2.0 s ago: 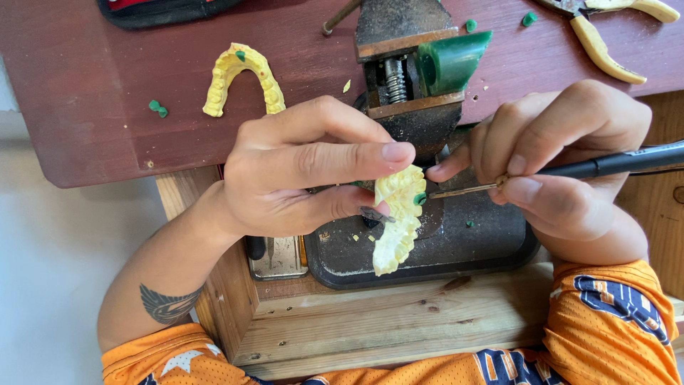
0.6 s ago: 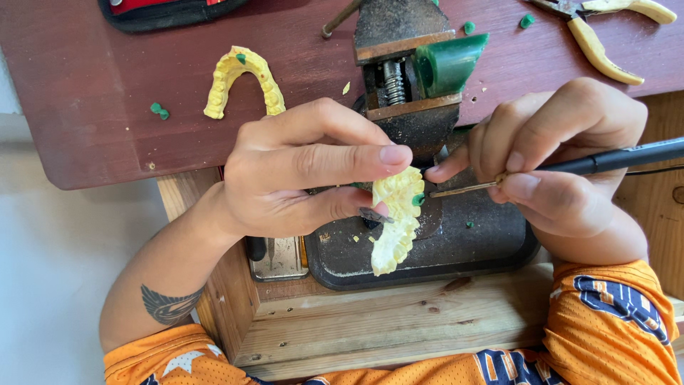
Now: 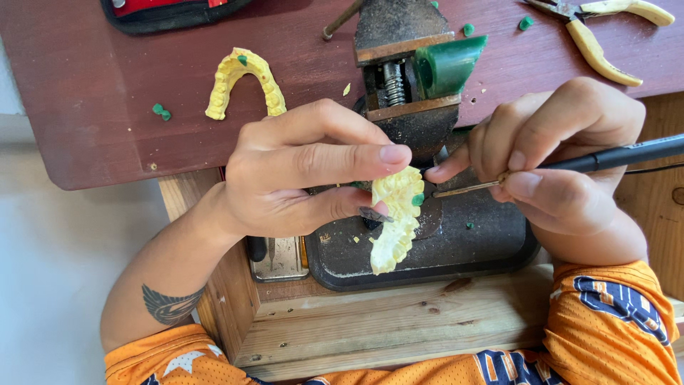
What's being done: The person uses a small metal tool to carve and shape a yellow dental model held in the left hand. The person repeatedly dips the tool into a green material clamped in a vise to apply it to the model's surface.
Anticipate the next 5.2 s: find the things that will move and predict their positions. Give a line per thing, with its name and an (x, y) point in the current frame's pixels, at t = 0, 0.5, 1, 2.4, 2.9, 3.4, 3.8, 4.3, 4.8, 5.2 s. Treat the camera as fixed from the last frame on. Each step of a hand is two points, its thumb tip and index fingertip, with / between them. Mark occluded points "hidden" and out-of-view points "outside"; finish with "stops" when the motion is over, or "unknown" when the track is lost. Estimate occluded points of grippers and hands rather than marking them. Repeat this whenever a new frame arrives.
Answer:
yellow dental model: (399, 214) (397, 215) (396, 214) (387, 212) (368, 184) (358, 186) (308, 167) (301, 146) (300, 208) (305, 207)
electric wax pen with metal tip: (577, 165) (573, 164) (572, 161) (616, 110) (622, 55) (616, 52) (608, 53) (610, 52) (607, 53) (604, 54)
left hand: (377, 197)/(393, 154) (378, 199)/(391, 158) (379, 197)/(389, 159) (357, 198)/(371, 150) (333, 172)/(329, 127) (320, 182)/(313, 134) (289, 160)/(317, 118) (331, 207)/(282, 101) (317, 227)/(305, 181) (325, 227)/(308, 181)
right hand: (512, 175)/(526, 161) (512, 173)/(527, 156) (506, 174)/(523, 156) (562, 130)/(568, 111) (578, 61)/(572, 47) (569, 60)/(563, 48) (564, 60)/(559, 48) stops

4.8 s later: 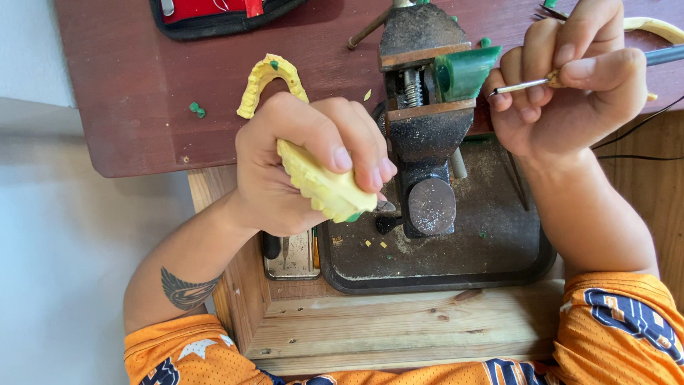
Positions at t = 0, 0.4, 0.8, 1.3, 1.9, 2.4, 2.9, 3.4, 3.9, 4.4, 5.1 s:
yellow dental model: (329, 187) (333, 188) (362, 182) (369, 166) (398, 158) (400, 177) (397, 190) (401, 202) (402, 212) stops
electric wax pen with metal tip: (618, 64) (615, 65) (625, 63) (627, 61) (625, 62) (622, 61) (620, 60) (619, 60) (619, 61) (620, 59) (634, 95)
left hand: (343, 205)/(335, 163) (349, 206)/(337, 165) (391, 223)/(384, 137) (385, 205)/(374, 119) (356, 171)/(390, 84) (385, 177)/(406, 110) (396, 194)/(405, 131) (392, 194)/(407, 170) (389, 210)/(410, 184) (390, 212)/(409, 189) (391, 210)/(401, 187)
right hand: (574, 70)/(570, 60) (573, 71)/(569, 61) (578, 71)/(573, 56) (577, 70)/(574, 56) (579, 56)/(579, 48) (572, 52)/(576, 45) (572, 52)/(576, 45) (572, 50)/(576, 43) (570, 49)/(576, 45) (573, 49)/(577, 43) (577, 94)/(590, 74)

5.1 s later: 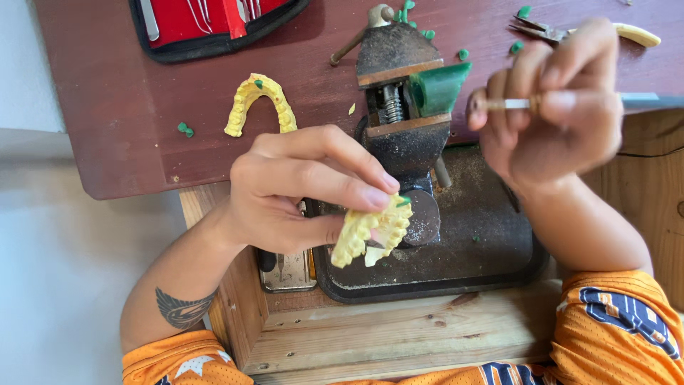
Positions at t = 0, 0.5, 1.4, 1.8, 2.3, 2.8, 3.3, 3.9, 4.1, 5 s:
yellow dental model: (374, 227) (366, 233) (368, 232) (367, 232) (366, 232) (362, 231) (364, 234) stops
electric wax pen with metal tip: (598, 102) (545, 210) (540, 210) (540, 208) (544, 206) (548, 199) (547, 221) stops
left hand: (369, 223)/(376, 201) (359, 221)/(378, 209) (364, 219)/(378, 206) (362, 220)/(377, 208) (361, 220)/(379, 204) (358, 219)/(382, 215) (364, 231)/(383, 221) (349, 221)/(382, 225) (348, 223)/(380, 226) (354, 223)/(379, 224)
right hand: (546, 101)/(556, 82) (500, 221)/(510, 206) (493, 223)/(508, 202) (496, 222)/(505, 200) (496, 218)/(508, 198) (508, 217)/(517, 195) (500, 238)/(513, 218) (497, 240)/(511, 223) stops

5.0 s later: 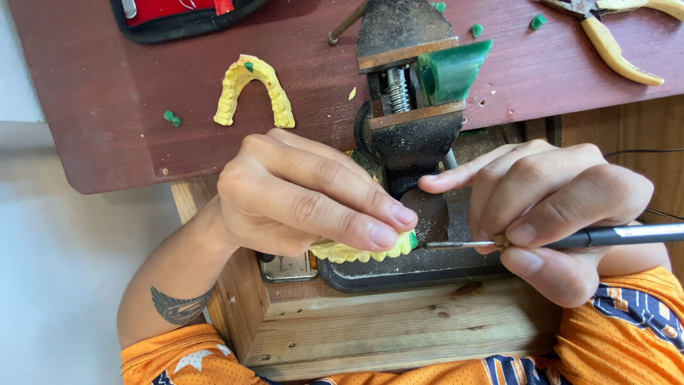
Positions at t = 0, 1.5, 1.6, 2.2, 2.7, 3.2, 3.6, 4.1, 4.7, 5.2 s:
yellow dental model: (366, 251) (371, 230) (378, 228) (388, 224) (366, 188) (378, 180) (389, 179) (404, 213) (407, 222) (405, 220)
electric wax pen with metal tip: (575, 238) (597, 184) (611, 159) (620, 69) stops
left hand: (358, 235)/(385, 235) (373, 223)/(384, 201) (389, 232)/(385, 200) (387, 240)/(386, 181) (348, 194)/(365, 134) (354, 245)/(358, 122) (368, 251)/(372, 105) (386, 298)/(351, 187) (386, 304)/(371, 194) (383, 294)/(373, 189)
right hand: (516, 254)/(527, 237) (547, 200)/(554, 178) (566, 170)/(570, 145) (575, 72)/(572, 50) (571, 68)/(567, 51) (567, 63)/(570, 44) (563, 56)/(573, 38) stops

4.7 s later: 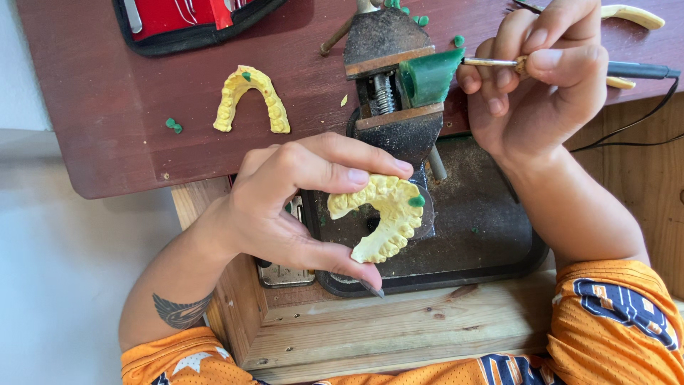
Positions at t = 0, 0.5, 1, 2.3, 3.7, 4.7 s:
electric wax pen with metal tip: (582, 67) (584, 68) (594, 69) (555, 191) (548, 200) (551, 192)
left hand: (373, 292)/(355, 185) (370, 283)/(356, 180) (363, 286)/(353, 184) (369, 280)/(348, 191) (373, 280)/(344, 199) (372, 276)/(341, 198)
right hand: (536, 61)/(541, 48) (537, 60)/(541, 47) (553, 63)/(551, 52) (508, 211)/(514, 190) (500, 218)/(504, 199) (509, 210)/(511, 190)

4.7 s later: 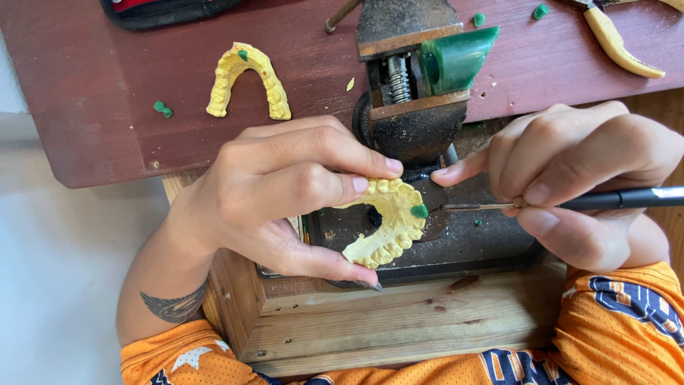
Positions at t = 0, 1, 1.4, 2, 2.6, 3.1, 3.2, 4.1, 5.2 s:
electric wax pen with metal tip: (585, 201) (581, 180) (581, 178) (584, 193) (577, 202) (578, 202) (578, 202) (582, 183) (564, 182)
left hand: (380, 286)/(347, 201) (378, 284)/(346, 198) (379, 284)/(353, 196) (380, 263)/(352, 200) (376, 259)/(357, 197) (375, 259)/(358, 199) (375, 256)/(356, 198) (372, 246)/(391, 196) (372, 233)/(390, 194)
right hand: (533, 217)/(540, 197) (519, 197)/(533, 179) (521, 195)/(535, 177) (533, 216)/(539, 195) (520, 230)/(526, 208) (522, 229)/(525, 207) (521, 227)/(526, 208) (526, 203)/(533, 187) (488, 206)/(510, 182)

